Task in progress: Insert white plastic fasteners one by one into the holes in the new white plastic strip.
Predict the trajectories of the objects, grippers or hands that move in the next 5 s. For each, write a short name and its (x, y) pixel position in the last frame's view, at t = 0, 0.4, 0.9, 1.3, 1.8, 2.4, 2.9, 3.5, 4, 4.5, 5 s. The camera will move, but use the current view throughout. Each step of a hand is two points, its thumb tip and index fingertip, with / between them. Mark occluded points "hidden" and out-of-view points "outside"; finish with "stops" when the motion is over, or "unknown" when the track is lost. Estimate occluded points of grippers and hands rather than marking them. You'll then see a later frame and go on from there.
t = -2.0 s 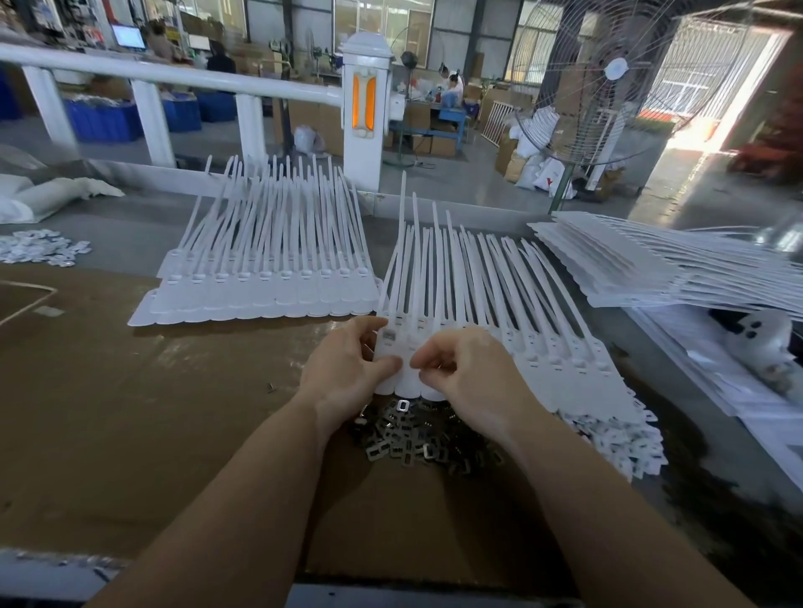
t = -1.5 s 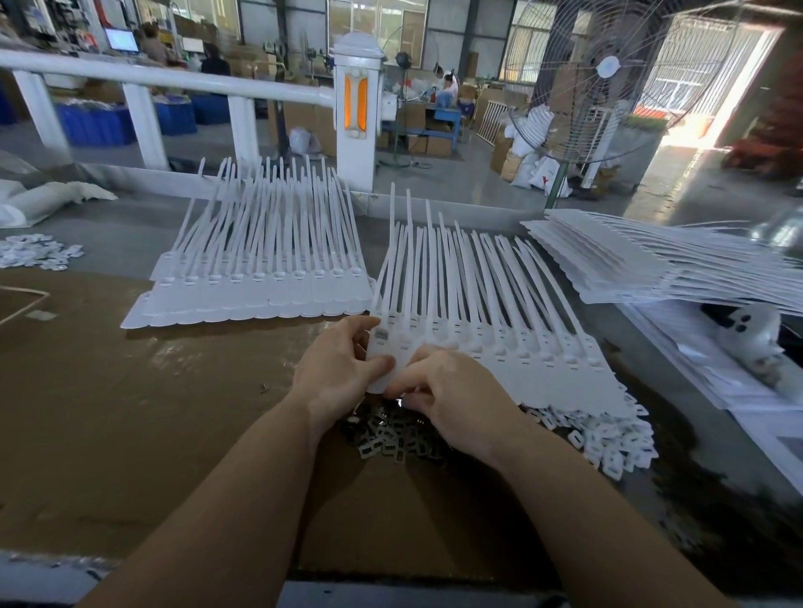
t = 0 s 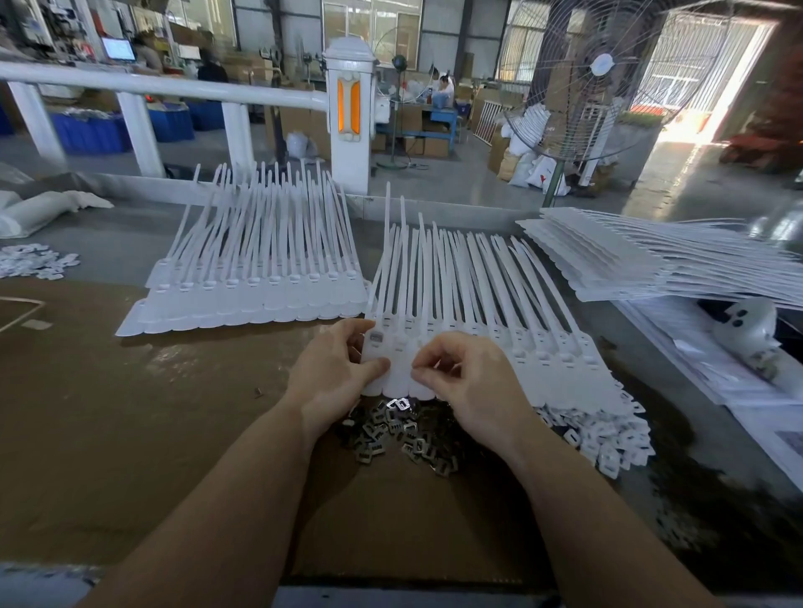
small metal clip: (414, 372) (430, 357) (430, 357) (438, 353) (434, 353) (396, 335) stops
small metal clip: hidden hidden hidden hidden hidden hidden hidden hidden (395, 401) (402, 390) (409, 379)
left hand: (389, 355)/(375, 315) (387, 355)/(374, 315) (383, 352)/(372, 312) (373, 350)/(364, 311) stops
right hand: (409, 368)/(410, 370) (428, 358)/(424, 351) (429, 357)/(425, 349) (439, 353)/(432, 344) (438, 351)/(435, 350) (401, 321)/(396, 332) (396, 328)/(391, 336) (407, 345)/(396, 342) (391, 403)/(391, 394) (404, 386)/(398, 386) (411, 375)/(401, 374)

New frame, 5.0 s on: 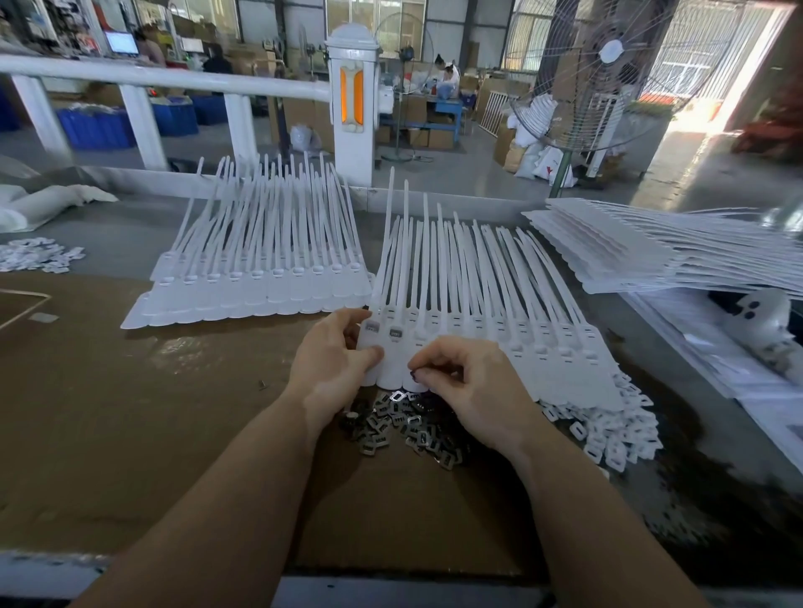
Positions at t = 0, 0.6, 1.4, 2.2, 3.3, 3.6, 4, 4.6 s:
small metal clip: (413, 372) (431, 344) (421, 333) stops
small metal clip: hidden hidden hidden hidden (423, 398) (431, 376) (455, 338) (448, 335)
right hand: (415, 368)/(405, 367) (431, 340)/(427, 336) (426, 318)/(421, 325) (439, 314)/(426, 313) (422, 398)/(409, 390) (431, 377)/(431, 376) (458, 337)/(448, 330) (451, 323)/(444, 324)

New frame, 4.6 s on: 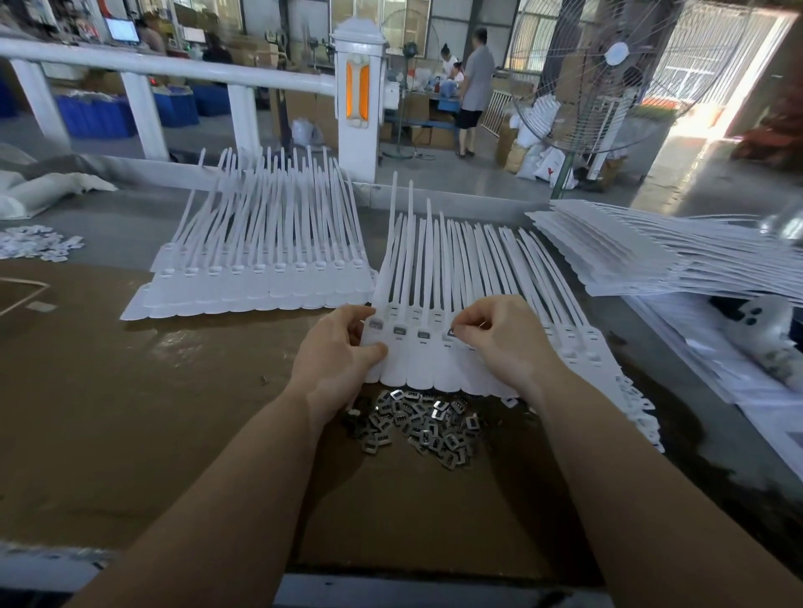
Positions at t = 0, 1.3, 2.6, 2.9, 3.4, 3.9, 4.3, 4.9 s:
small metal clip: hidden hidden (458, 404) (453, 405) (467, 385) (487, 358) (489, 339) (470, 341)
right hand: (455, 321)/(448, 323) (478, 326)/(454, 325) (459, 398)/(447, 399) (454, 404)/(438, 395) (467, 385)/(464, 383) (490, 353)/(473, 343) (492, 331)/(486, 330) (474, 333)/(466, 336)

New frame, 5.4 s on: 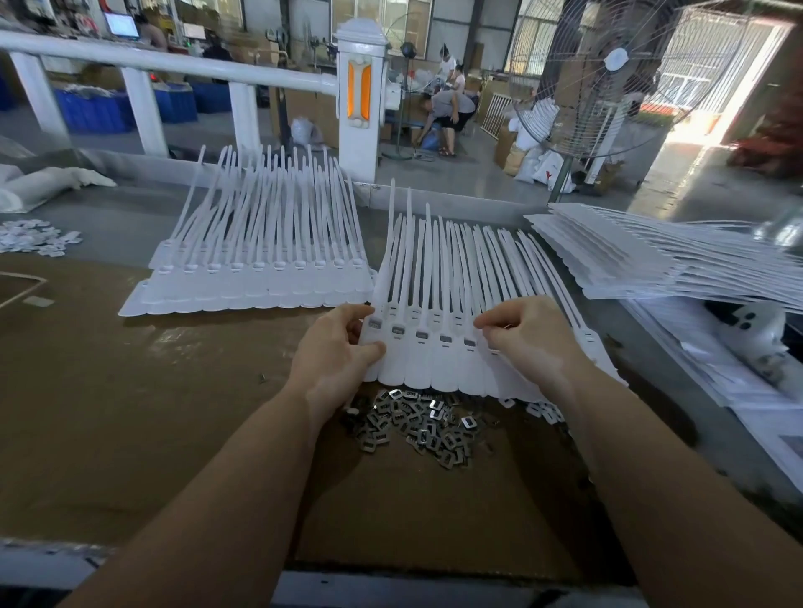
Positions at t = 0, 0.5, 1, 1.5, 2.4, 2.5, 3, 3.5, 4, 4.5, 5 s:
small metal clip: hidden hidden hidden (448, 413) (505, 337) (507, 336) (493, 343) stops
right hand: (488, 324)/(470, 318) (482, 374)/(468, 374) (449, 408)/(444, 398) (444, 412)/(442, 406) (506, 337)/(505, 329) (508, 332)/(507, 329) (495, 330)/(489, 337) (493, 334)/(485, 337) (483, 345)/(473, 338) (435, 395)/(429, 389) (431, 397)/(425, 392)

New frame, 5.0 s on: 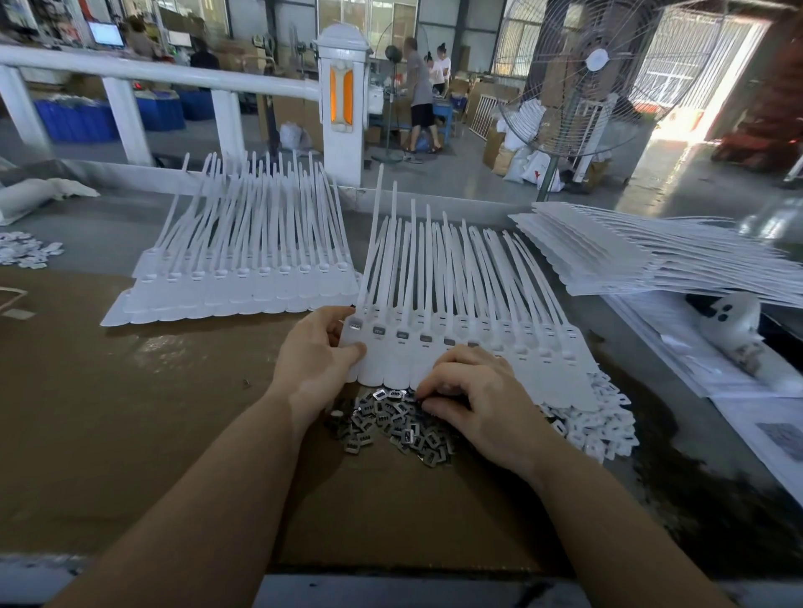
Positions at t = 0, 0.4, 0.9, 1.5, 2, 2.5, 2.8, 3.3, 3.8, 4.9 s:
small metal clip: hidden hidden hidden hidden (414, 399) (422, 403) (425, 398) (495, 332) (501, 343) hidden
right hand: (417, 398)/(411, 393) (432, 388)/(429, 389) (437, 384)/(421, 383) (431, 393)/(422, 388) (409, 399)/(404, 386) (416, 400)/(418, 399) (426, 394)/(428, 396) (497, 329)/(492, 319) (503, 332)/(498, 337) (485, 334)/(473, 330)

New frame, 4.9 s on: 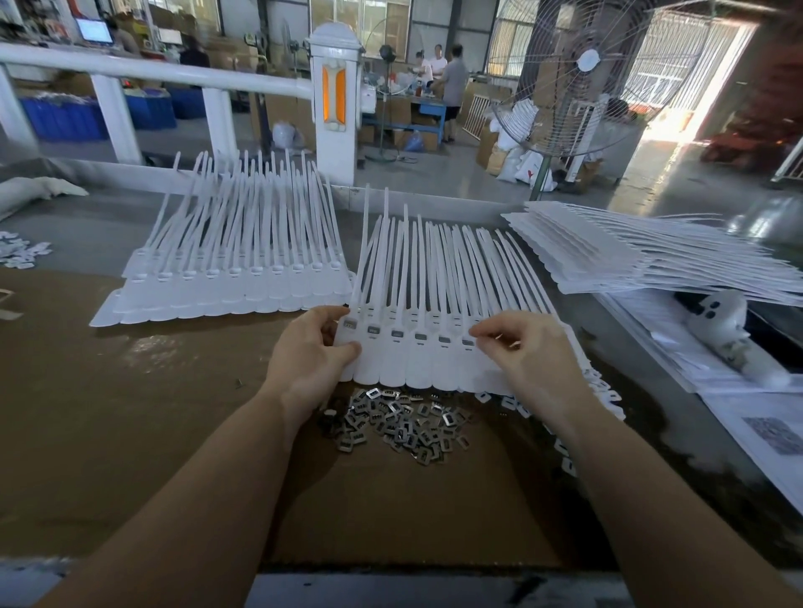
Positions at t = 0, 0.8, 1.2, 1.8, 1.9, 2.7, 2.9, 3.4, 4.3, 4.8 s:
small metal clip: hidden hidden hidden hidden hidden (414, 424) (419, 416) (447, 367) (505, 332) (500, 335)
right hand: (477, 333)/(465, 328) (529, 365)/(490, 338) (508, 347)/(490, 336) (429, 393)/(420, 387) (426, 396)/(417, 391) (409, 426)/(408, 415) (416, 414)/(416, 412) (447, 371)/(437, 364) (508, 330)/(500, 318) (504, 333)/(499, 327)

